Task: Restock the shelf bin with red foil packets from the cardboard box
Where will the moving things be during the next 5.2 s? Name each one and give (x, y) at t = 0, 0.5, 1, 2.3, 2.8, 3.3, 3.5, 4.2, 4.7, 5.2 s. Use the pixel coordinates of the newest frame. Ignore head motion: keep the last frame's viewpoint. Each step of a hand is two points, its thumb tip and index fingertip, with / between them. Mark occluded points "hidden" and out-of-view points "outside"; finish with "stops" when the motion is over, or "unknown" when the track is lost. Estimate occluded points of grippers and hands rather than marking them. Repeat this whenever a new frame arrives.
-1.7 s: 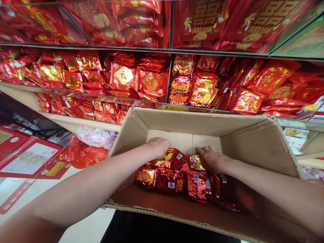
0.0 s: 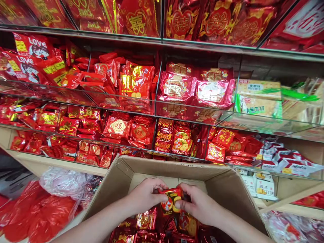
red and gold cracker packet: (172, 201) (171, 200) (169, 200) (169, 198) (169, 196) (168, 189) (165, 188) (158, 189) (158, 194) (157, 197)
red foil packet with gold emblem: hidden hidden hidden (200, 150) (199, 148) (199, 149) (202, 145) (178, 198) (181, 198) (178, 198)
left hand: (168, 199)/(169, 192) (166, 198)/(167, 193) (165, 197)/(167, 192) (165, 196)/(168, 190) (166, 193)/(168, 188) (165, 188)/(166, 181) (164, 184)/(164, 175) (155, 187)/(160, 178) (154, 196)/(159, 188) (157, 202)/(162, 189)
right hand: (177, 203)/(180, 202) (196, 136)/(196, 133) (197, 136)/(196, 135) (202, 144)/(209, 145) (203, 139)/(199, 140) (197, 137)/(199, 137) (208, 136)/(210, 136) (189, 191)/(184, 187) (194, 210)/(191, 205) (167, 214)/(170, 215)

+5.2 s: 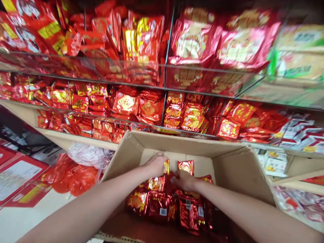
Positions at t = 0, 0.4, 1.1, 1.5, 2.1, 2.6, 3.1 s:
red foil packet with gold emblem: (172, 182) (176, 151) (176, 141) (174, 147) (214, 123) (209, 114) hidden
left hand: (166, 170)/(170, 161) (173, 151)/(169, 151) (159, 130)/(172, 135) (170, 143)/(169, 129) (165, 137)/(166, 136) (169, 147)/(169, 146) (171, 153)/(172, 153)
right hand: (174, 180)/(177, 181) (183, 152)/(191, 153) (192, 149)/(190, 152) (184, 147)/(182, 141) (215, 128)/(222, 121) (209, 109)/(212, 107) (210, 108)/(211, 110)

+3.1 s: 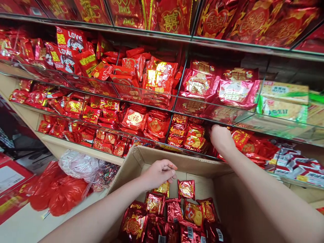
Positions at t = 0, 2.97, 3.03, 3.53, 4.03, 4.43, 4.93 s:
left hand: (177, 171)/(176, 171) (173, 205)/(175, 199) (173, 205)/(175, 199) (170, 205)/(171, 197) (168, 209)/(169, 201) (167, 211)/(168, 201) (166, 212)/(168, 200)

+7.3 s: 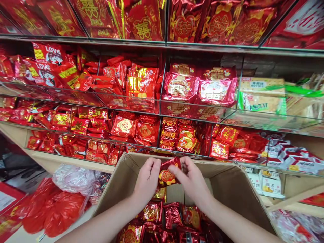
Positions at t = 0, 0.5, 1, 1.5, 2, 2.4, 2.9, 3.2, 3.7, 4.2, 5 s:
red foil packet with gold emblem: (169, 173) (169, 171) (205, 148) (201, 137) hidden hidden hidden hidden hidden hidden hidden
red foil packet with gold emblem: (204, 212) (204, 212) (204, 212) (204, 212) (204, 212) (204, 212) (204, 212) (206, 214) (188, 185) (180, 174) (202, 133)
left hand: (160, 161)/(160, 171) (155, 153)/(159, 161) (155, 154)/(156, 158) (159, 166)/(160, 167) (161, 173)/(161, 175) (161, 175)/(161, 177) (164, 181)/(164, 184) (165, 183)/(164, 185) (182, 176)/(183, 170) (171, 155)/(175, 162) (174, 164)/(174, 162)
right hand: (171, 167)/(175, 169) (182, 158)/(180, 169) (208, 154)/(208, 143) (201, 134)/(201, 132) unknown

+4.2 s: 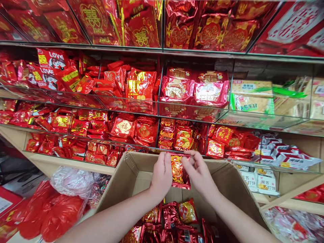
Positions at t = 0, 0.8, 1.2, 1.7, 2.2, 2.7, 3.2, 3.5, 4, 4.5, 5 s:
red foil packet with gold emblem: (177, 171) (198, 133) (193, 133) hidden hidden hidden hidden hidden hidden hidden hidden
red foil packet with gold emblem: hidden hidden hidden hidden hidden hidden hidden hidden (171, 200) (176, 172) (173, 174)
left hand: (169, 154)/(172, 160) (172, 163)/(172, 161) (171, 164)/(171, 161) (169, 163)/(170, 162) (170, 166)/(170, 164) (161, 187)/(164, 185) (156, 198)/(158, 189) (158, 191)/(158, 185) (171, 186)/(169, 189) (168, 156)/(171, 166) (164, 157)/(167, 155)
right hand: (182, 160)/(182, 159) (198, 135)/(200, 128) (196, 136)/(191, 132) (195, 133)/(193, 133) (189, 139)/(188, 139) (191, 143)/(191, 141) (185, 202)/(185, 203) (185, 211)/(185, 209) (174, 199)/(176, 198) (184, 156)/(185, 163) (181, 161)/(182, 166)

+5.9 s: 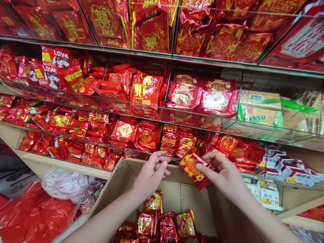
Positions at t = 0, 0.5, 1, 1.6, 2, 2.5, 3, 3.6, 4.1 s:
red foil packet with gold emblem: (195, 169) (202, 150) (202, 153) (203, 155) (203, 156) (206, 154) (203, 151) hidden hidden
left hand: (167, 162)/(168, 153) (168, 176)/(172, 165) (168, 176)/(172, 164) (169, 175)/(172, 164) (187, 162)/(188, 151) (189, 162)/(186, 148) unknown
right hand: (199, 165)/(202, 161) (200, 149)/(203, 147) (206, 151)/(200, 150) (201, 152)/(195, 152) (200, 149)/(200, 145) (205, 147)/(209, 147) (205, 147)/(208, 148) (198, 149)/(196, 150) (197, 146)/(193, 147)

